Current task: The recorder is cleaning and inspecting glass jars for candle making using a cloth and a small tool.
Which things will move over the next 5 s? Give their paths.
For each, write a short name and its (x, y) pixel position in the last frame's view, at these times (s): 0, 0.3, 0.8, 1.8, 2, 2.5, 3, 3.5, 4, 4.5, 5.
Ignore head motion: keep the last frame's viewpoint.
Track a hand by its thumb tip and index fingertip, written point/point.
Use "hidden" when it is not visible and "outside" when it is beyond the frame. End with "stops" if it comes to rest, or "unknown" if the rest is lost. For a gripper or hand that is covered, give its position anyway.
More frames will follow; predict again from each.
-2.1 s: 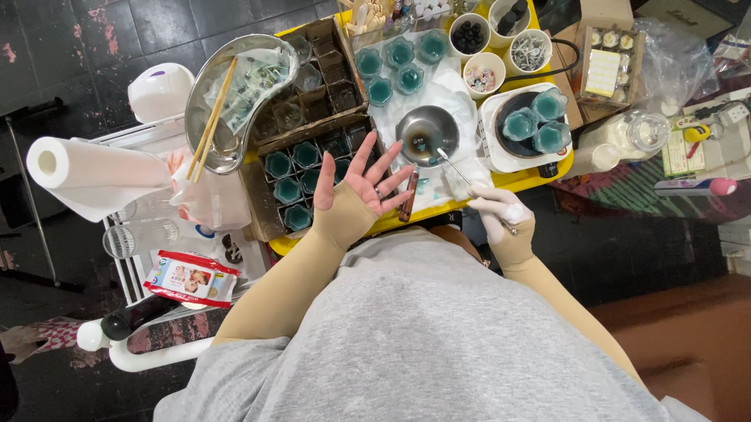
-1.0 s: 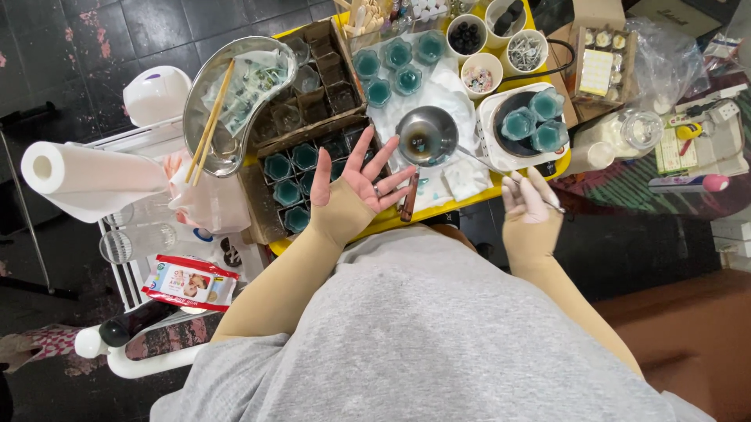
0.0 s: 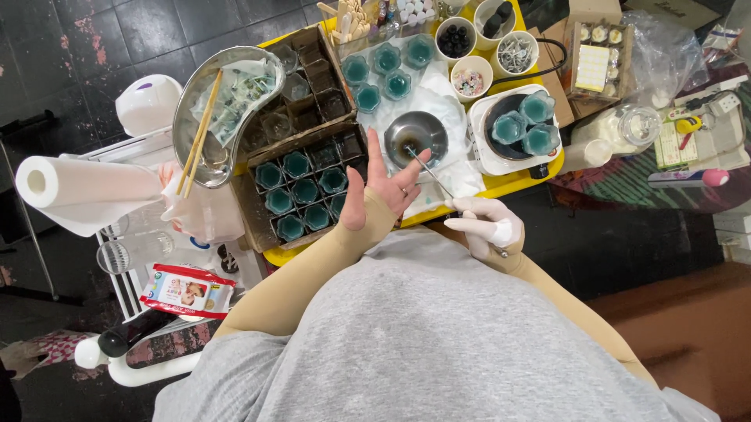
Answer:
thin metal stirring spoon: (446, 193) (468, 187) (454, 206) (465, 210) (472, 202) (471, 204) (471, 196) (489, 174) (494, 165) (517, 170) (479, 190)
left hand: (340, 168)/(375, 130) (330, 156)/(371, 128) (330, 144)/(383, 127) (338, 149)/(387, 135) (338, 150)/(388, 139) (346, 152)/(387, 138) (340, 150)/(385, 136) (333, 153)/(382, 136) (308, 161)/(355, 138) stops
right hand: (459, 216)/(450, 222) (475, 212)/(467, 215) (461, 236)/(462, 222) (476, 223)/(467, 225) (487, 216)/(478, 220) (488, 208)/(478, 211) (481, 213)/(471, 215) (504, 187)/(493, 186) (510, 167)/(508, 156) (542, 176)/(541, 165) (484, 213)/(469, 206)

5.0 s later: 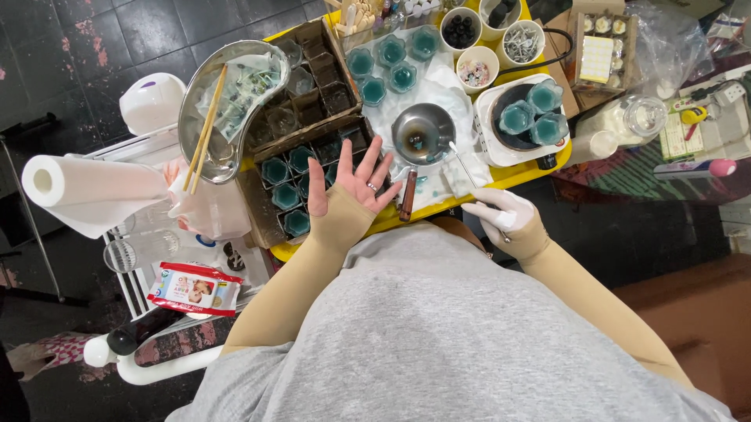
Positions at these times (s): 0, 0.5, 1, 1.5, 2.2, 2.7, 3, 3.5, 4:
thin metal stirring spoon: (476, 189) (469, 176) (409, 155) (365, 140) hidden hidden hidden hidden hidden
white wiping cloth: (466, 173) (466, 173) (466, 173) hidden hidden (459, 174) (462, 172) (449, 163) (403, 171)
left hand: (304, 159)/(351, 135) (279, 161)/(326, 130) (218, 196)/(258, 142) (215, 212)/(255, 160) (234, 190)/(271, 143) (251, 162)/(295, 119) (257, 164)/(301, 123) (298, 158)/(334, 126) (392, 187)/(393, 185)
right hand: (482, 211)/(466, 205) (472, 204)/(454, 193) (388, 181)/(384, 178) (393, 171)/(378, 172) (420, 176)/(401, 165) (456, 203)/(452, 193) (449, 185)/(463, 174) (478, 175)/(477, 168) (442, 184)/(430, 182)

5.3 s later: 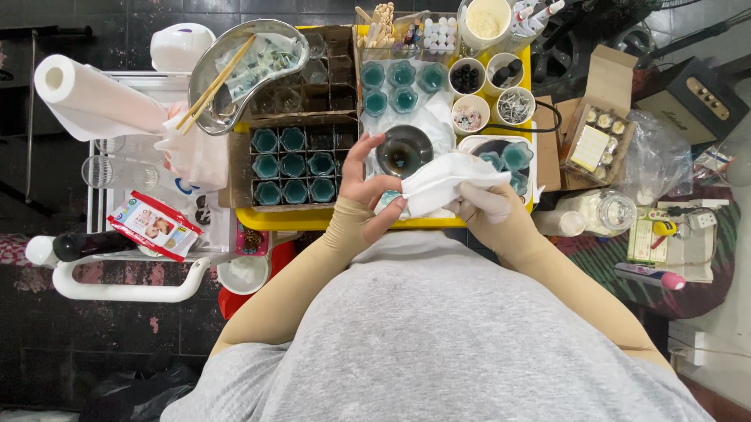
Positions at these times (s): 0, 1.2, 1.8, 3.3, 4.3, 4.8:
white wiping cloth: (446, 182) (437, 157) (445, 170) (443, 164) (478, 158) (438, 170)
left hand: (400, 199)/(401, 196) (360, 196)/(337, 113) (312, 152)/(346, 127) (351, 194)/(332, 131) (325, 170)/(335, 132) (424, 254)/(446, 232)
right hand: (463, 185)/(447, 156) (456, 152)/(417, 132) (471, 153)/(432, 133) (461, 162)/(440, 140) (471, 163)/(449, 147) (450, 162)/(418, 161)

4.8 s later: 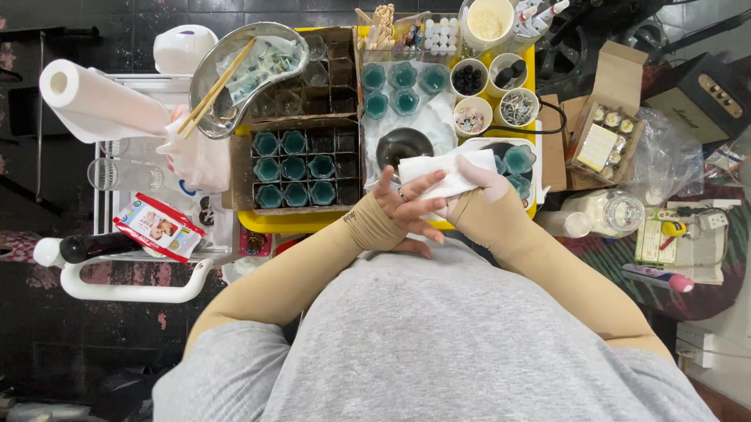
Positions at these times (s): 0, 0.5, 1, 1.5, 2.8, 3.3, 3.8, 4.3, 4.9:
white wiping cloth: (446, 171) (468, 164) (439, 208) (444, 220) (469, 169) (462, 168) (492, 173) (451, 216) (465, 175)
left hand: (432, 255)/(454, 234) (422, 256)/(435, 244) (376, 200)/(371, 125) (325, 151)/(369, 128) (417, 262)/(450, 213) (366, 195)/(394, 129) (336, 166)/(398, 142) (329, 152)/(405, 143) (433, 204)/(421, 183)
right hand: (459, 163)/(426, 162) (491, 154)/(458, 148) (437, 221)/(433, 155) (440, 236)/(426, 184) (488, 155)/(458, 135) (468, 172)/(449, 132) (498, 177)/(477, 128) (449, 224)/(421, 192) (477, 180)/(454, 130)

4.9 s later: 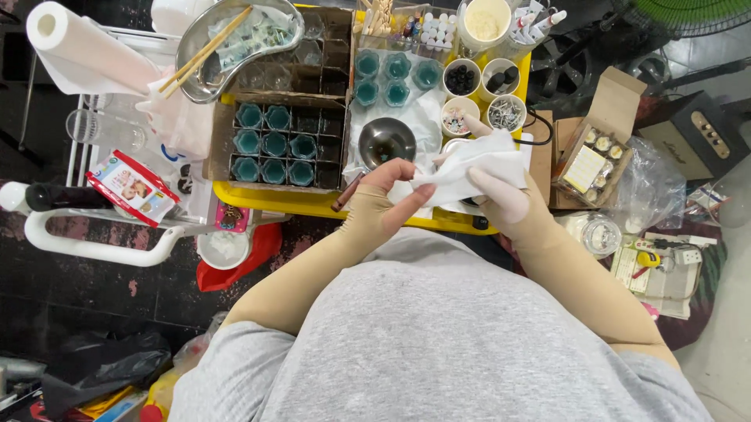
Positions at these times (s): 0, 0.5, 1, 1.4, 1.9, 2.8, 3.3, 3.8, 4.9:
white wiping cloth: (467, 171) (445, 193) (423, 167) (412, 163) (416, 160) (423, 164) (418, 178) (401, 156) (408, 154)
left hand: (432, 198)/(422, 175) (399, 201)/(399, 193) (378, 185)/(380, 185) (368, 173)/(375, 177) (399, 179)/(396, 158) (385, 156)/(387, 115) (400, 165)/(397, 161) (377, 139)/(363, 114) (376, 152)/(374, 143)
right hand: (480, 177)/(462, 125) (454, 195)/(443, 182) (427, 188)/(420, 160) (417, 177)/(417, 150) (414, 169)/(415, 147) (455, 157)/(454, 141) (433, 154)/(429, 132) (434, 168)/(450, 133) (424, 169)/(426, 160)

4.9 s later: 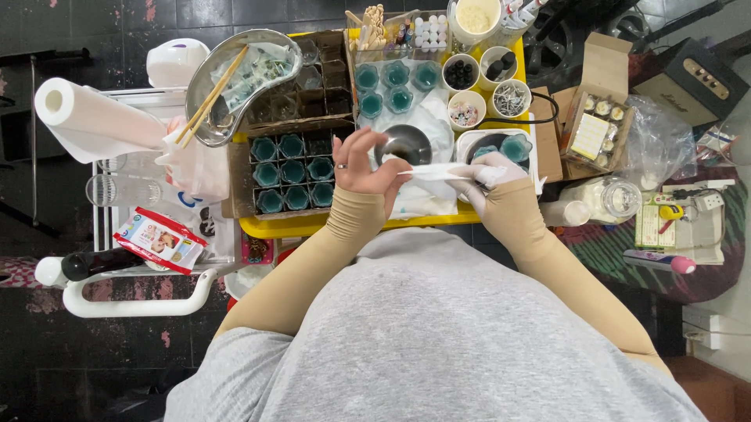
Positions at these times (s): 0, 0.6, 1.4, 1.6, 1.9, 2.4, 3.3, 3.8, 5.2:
white wiping cloth: (437, 172) (426, 178) (439, 194) (444, 197) (471, 191) (478, 201) (484, 202) (439, 176) (446, 185)
hexagonal glass jar of teal wax: (322, 168) (322, 168) (322, 168) (322, 168) (322, 168) (328, 144) (366, 153) (539, 186) (546, 159)
left hand: (406, 175)/(404, 168) (423, 166)/(410, 125) (409, 201)/(428, 197) (419, 215)/(438, 208) (353, 184)/(336, 165) (344, 175)/(315, 160) (350, 182)/(328, 160) (413, 210)/(407, 173) (419, 209)/(408, 170)
right hand: (454, 183)/(455, 174) (436, 184)/(431, 177) (438, 205)/(429, 182) (444, 199)/(434, 191) (478, 190)/(469, 176) (484, 195)/(476, 184) (491, 197)/(481, 188) (443, 176)/(432, 158) (465, 151)/(428, 163)

